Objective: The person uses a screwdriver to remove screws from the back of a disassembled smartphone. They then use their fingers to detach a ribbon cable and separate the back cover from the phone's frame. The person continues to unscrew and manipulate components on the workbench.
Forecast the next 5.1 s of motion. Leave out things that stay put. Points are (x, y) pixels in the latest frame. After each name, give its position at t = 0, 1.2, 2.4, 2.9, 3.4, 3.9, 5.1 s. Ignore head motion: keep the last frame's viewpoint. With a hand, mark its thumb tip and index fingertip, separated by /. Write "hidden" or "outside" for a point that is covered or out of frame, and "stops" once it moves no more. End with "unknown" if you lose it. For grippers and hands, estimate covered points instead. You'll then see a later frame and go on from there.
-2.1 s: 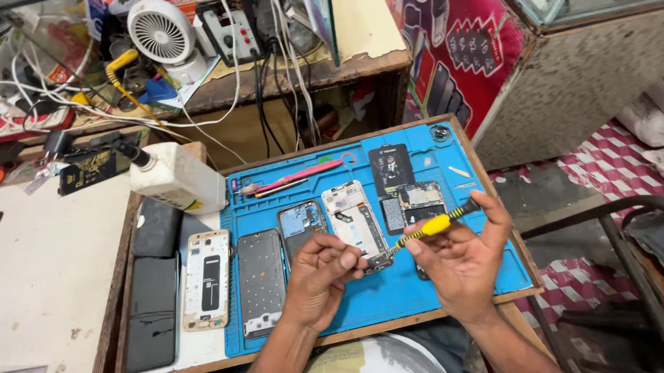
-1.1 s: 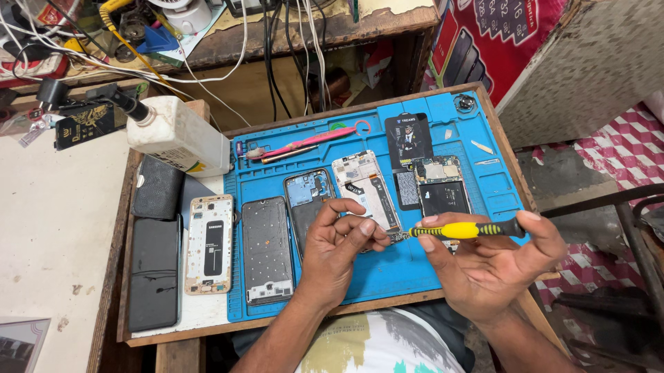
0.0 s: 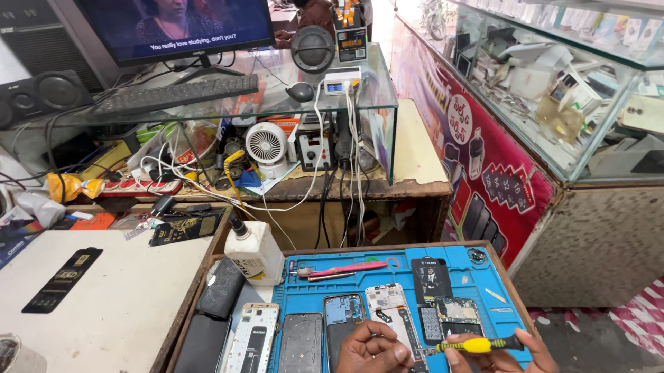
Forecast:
yellow and black screwdriver: (474, 345) (440, 348) (437, 345) (446, 338) (447, 338) (497, 364) outside
left hand: (398, 345)/(391, 336) (407, 365)/(400, 348) (411, 363)/outside (408, 357)/(414, 357) (393, 338)/(395, 340) (390, 349)/(397, 359) (399, 360)/(405, 372)
right hand: (451, 358)/(464, 333) outside/(417, 356) (421, 372)/(418, 360) (426, 361)/(427, 352) (426, 353)/(421, 337) (473, 366)/(552, 340) outside/(527, 361)

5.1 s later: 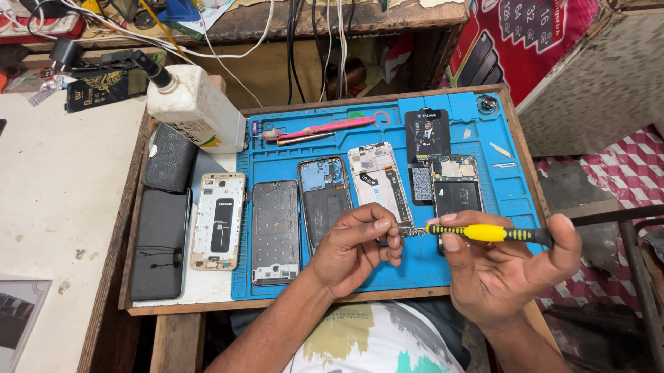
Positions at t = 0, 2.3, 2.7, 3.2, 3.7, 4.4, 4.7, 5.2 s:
yellow and black screwdriver: (480, 233) (480, 200) (493, 196) (488, 200) (486, 202) (475, 208) (478, 205) (472, 211)
left hand: (383, 219)/(389, 230) (437, 312)/(458, 273) (395, 235)/(386, 183) (402, 238)/(399, 211) (399, 233)/(397, 221) (393, 212)/(395, 208) (394, 211)/(397, 208) (392, 204)/(398, 207)
right hand: (451, 235)/(542, 218) (459, 201)/(525, 166) (470, 208)/(548, 169) (467, 211)/(544, 167) (463, 213)/(536, 175) (452, 210)/(498, 183) (456, 208)/(510, 182) (443, 214)/(466, 200)

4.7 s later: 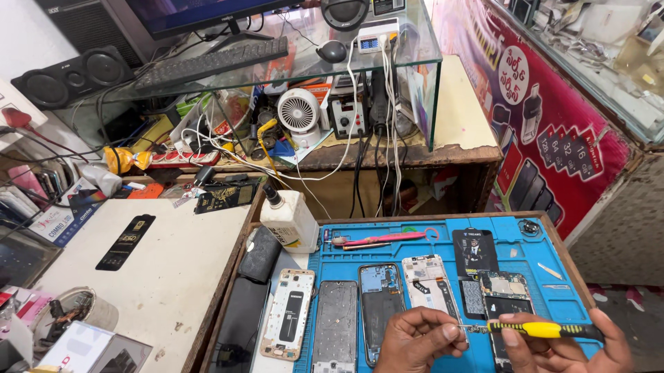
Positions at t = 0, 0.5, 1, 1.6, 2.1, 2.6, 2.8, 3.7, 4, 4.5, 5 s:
yellow and black screwdriver: (537, 329) (534, 336) (541, 330) (532, 306) (538, 306) (510, 315) (508, 317) (500, 318) (496, 319) (491, 321) (485, 322)
left hand: (449, 325)/(452, 323) (446, 318)/(453, 322) (442, 324)/(455, 332) (438, 320)/(465, 327) (425, 312)/(438, 313) (444, 368)/(440, 338) (439, 367)/(436, 343) (438, 369)/(438, 345) stops
right hand: (513, 330)/(567, 307) (503, 336)/(525, 323) (515, 336)/(591, 309) (519, 312)/(560, 274) (522, 315)/(568, 270) (497, 331)/(525, 276) (498, 330)/(526, 279) (488, 329)/(519, 288) (486, 330)/(514, 284) (478, 331)/(504, 288) (475, 331)/(496, 292)

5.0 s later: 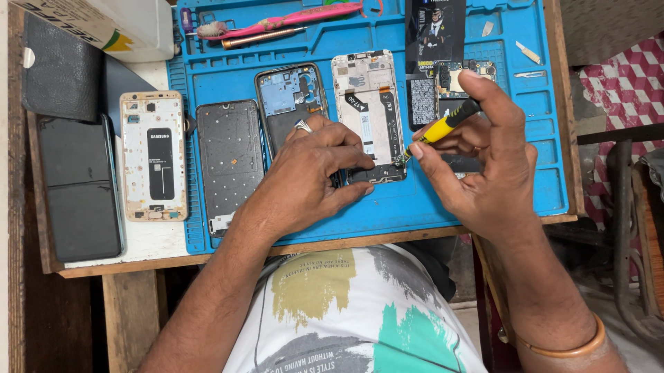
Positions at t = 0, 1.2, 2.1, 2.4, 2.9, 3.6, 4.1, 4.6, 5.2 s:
yellow and black screwdriver: (437, 131) (425, 141) (407, 129) (404, 126) (400, 133) (392, 129) (393, 134) (391, 131) (389, 128)
left hand: (366, 194)/(368, 165) (368, 194)/(368, 167) (353, 133)/(340, 92) (347, 120)/(333, 88) (342, 117)/(329, 87) (335, 109)/(321, 84) (330, 111)/(314, 91) (303, 106)/(296, 82) (323, 107)/(306, 86)
right hand: (418, 142)/(467, 82) (401, 156)/(439, 93) (399, 149)/(418, 91) (393, 140)/(410, 87) (391, 147)/(401, 95) (377, 141)/(391, 93) (379, 146)/(393, 100) (390, 167)/(385, 120) (383, 137)/(393, 90)

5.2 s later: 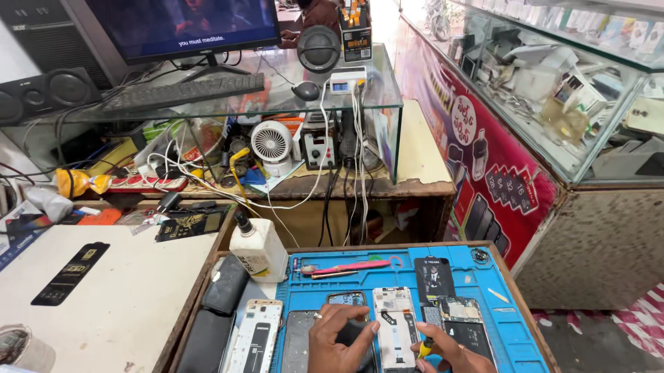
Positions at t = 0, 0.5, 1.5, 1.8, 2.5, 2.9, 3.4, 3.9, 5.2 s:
left hand: (376, 325)/(366, 311) (375, 325)/(368, 313) (377, 328)/(369, 321) (377, 326)/(369, 319) (379, 331)/(371, 321) (377, 327)/(369, 318) (375, 327)/(368, 318) (380, 331)/(371, 321) outside
right hand: (421, 357)/(423, 319) (420, 352)/(426, 317) (423, 363)/(426, 322) (425, 360)/(429, 313) (426, 366)/(433, 321) (420, 371)/(420, 330) (422, 356)/(426, 322) (430, 366)/(441, 320) (425, 361)/(433, 323)

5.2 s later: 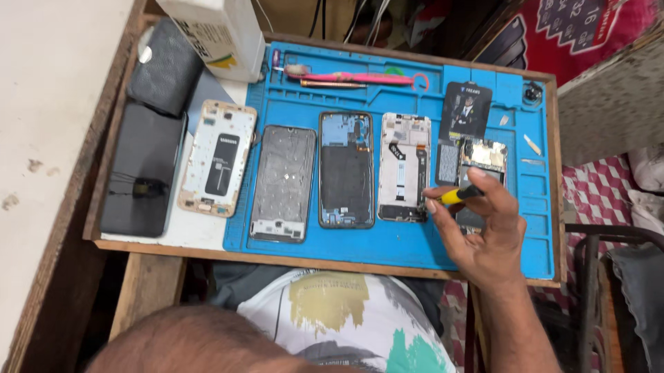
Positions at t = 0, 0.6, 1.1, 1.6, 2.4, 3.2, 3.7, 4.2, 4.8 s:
yellow and black screwdriver: (450, 197) (452, 194) (440, 192) (429, 192) (433, 202) (429, 206) (424, 195) (420, 185) (440, 193)
left hand: outside (445, 294)/(437, 281) (419, 244)/(412, 237) (400, 231)/(391, 228) (389, 225)/(378, 222) (360, 218)/(351, 214) unknown
right hand: (433, 204)/(472, 169) (433, 200)/(474, 166) (434, 207)/(462, 172) (421, 192)/(443, 166) (417, 215)/(445, 185) (418, 224)/(418, 191) (383, 200)/(379, 188) (405, 205)/(422, 179) (418, 205)/(466, 180)

